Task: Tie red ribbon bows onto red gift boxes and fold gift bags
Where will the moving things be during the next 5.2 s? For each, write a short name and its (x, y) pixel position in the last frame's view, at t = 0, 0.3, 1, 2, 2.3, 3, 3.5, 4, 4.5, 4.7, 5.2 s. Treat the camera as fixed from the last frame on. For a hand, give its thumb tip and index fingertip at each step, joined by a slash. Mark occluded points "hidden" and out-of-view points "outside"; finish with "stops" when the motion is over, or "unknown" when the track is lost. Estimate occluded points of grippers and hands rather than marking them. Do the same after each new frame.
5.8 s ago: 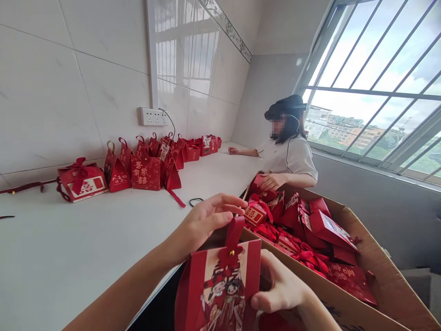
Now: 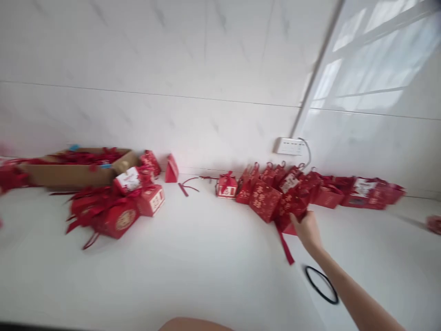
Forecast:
red double-happiness gift box with ribbon: (152, 199) (152, 199) (218, 229) (242, 232) (242, 235) (239, 230) stops
right hand: (291, 211)/(296, 211) (290, 210)/(306, 199) (237, 227)/(236, 222) (275, 216)/(261, 228) (267, 215)/(256, 214) (256, 222)/(254, 221) (247, 227)/(247, 218) (248, 226)/(247, 219) (249, 223)/(250, 218) (251, 220)/(251, 218) (251, 220)/(250, 218)

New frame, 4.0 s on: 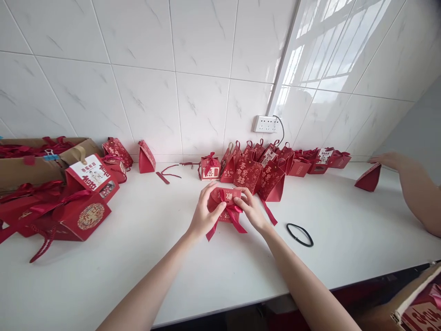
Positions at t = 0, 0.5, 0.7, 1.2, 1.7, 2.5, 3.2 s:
left hand: (223, 201)/(220, 187) (220, 199)/(215, 204) (219, 200)/(215, 205) (218, 201)/(218, 199) (220, 202)/(217, 208) (219, 200)/(214, 209) (228, 207)/(213, 199)
right hand: (235, 198)/(233, 193) (235, 194)/(235, 192) (237, 191)/(236, 191) (237, 191)/(235, 191) (242, 191)/(245, 193) (242, 195)/(250, 202) (241, 195)/(247, 202)

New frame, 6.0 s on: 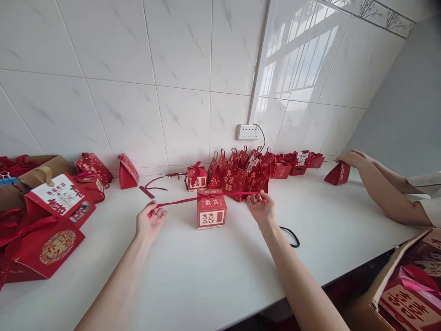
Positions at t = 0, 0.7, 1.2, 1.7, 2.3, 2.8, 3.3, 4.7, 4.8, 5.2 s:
left hand: (158, 205)/(155, 203) (158, 206)/(152, 205) (154, 204)/(149, 204) (155, 204)/(144, 205) (150, 210)/(138, 209) (148, 213)/(134, 212) (150, 205)/(141, 206) (147, 209)/(135, 210) (147, 209)/(135, 210) (148, 205)/(139, 206)
right hand: (259, 191)/(262, 192) (256, 200)/(261, 198) (257, 194)/(263, 193) (256, 193)/(264, 193) (259, 198)/(267, 196) (261, 200)/(270, 200) (258, 192)/(261, 194) (266, 195)/(276, 195) (267, 194)/(277, 194) (267, 189)/(273, 192)

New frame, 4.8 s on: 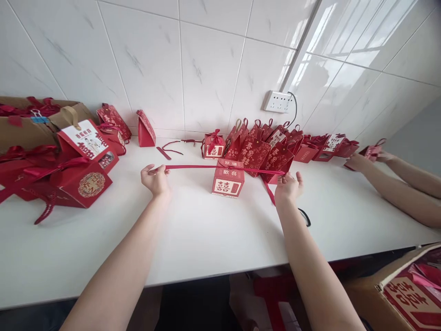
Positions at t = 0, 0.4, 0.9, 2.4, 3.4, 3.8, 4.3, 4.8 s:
left hand: (164, 166)/(153, 165) (165, 163)/(157, 163) (164, 162)/(157, 162) (165, 163)/(159, 162) (165, 164)/(158, 164) (164, 162)/(159, 164) (173, 170)/(176, 169) (169, 176)/(176, 174)
right hand: (287, 171)/(298, 173) (290, 166)/(296, 170) (291, 164)/(293, 169) (291, 166)/(299, 170) (280, 170)/(286, 171) (283, 172)/(291, 172) (268, 177)/(274, 174) (267, 184)/(265, 178)

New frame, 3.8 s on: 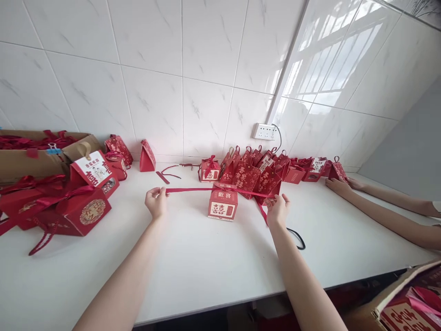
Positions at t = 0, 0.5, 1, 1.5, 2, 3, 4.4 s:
left hand: (163, 187)/(159, 190) (171, 195)/(174, 194) (167, 201)/(174, 199) (169, 204)/(175, 202) (203, 187)/(210, 190) (212, 199)/(204, 203) (213, 202)/(207, 205)
right hand: (274, 195)/(281, 195) (261, 200)/(266, 197) (261, 206)/(259, 201) (261, 206)/(258, 202) (249, 188)/(243, 191) (240, 195)/(247, 205) (239, 197)/(247, 207)

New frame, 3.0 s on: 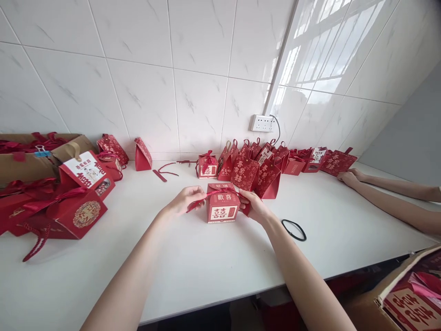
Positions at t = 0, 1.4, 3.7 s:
left hand: (210, 196)/(201, 199) (211, 198)/(205, 201) (209, 203)/(207, 208)
right hand: (238, 190)/(246, 199) (237, 192)/(246, 201) (238, 202)/(240, 206)

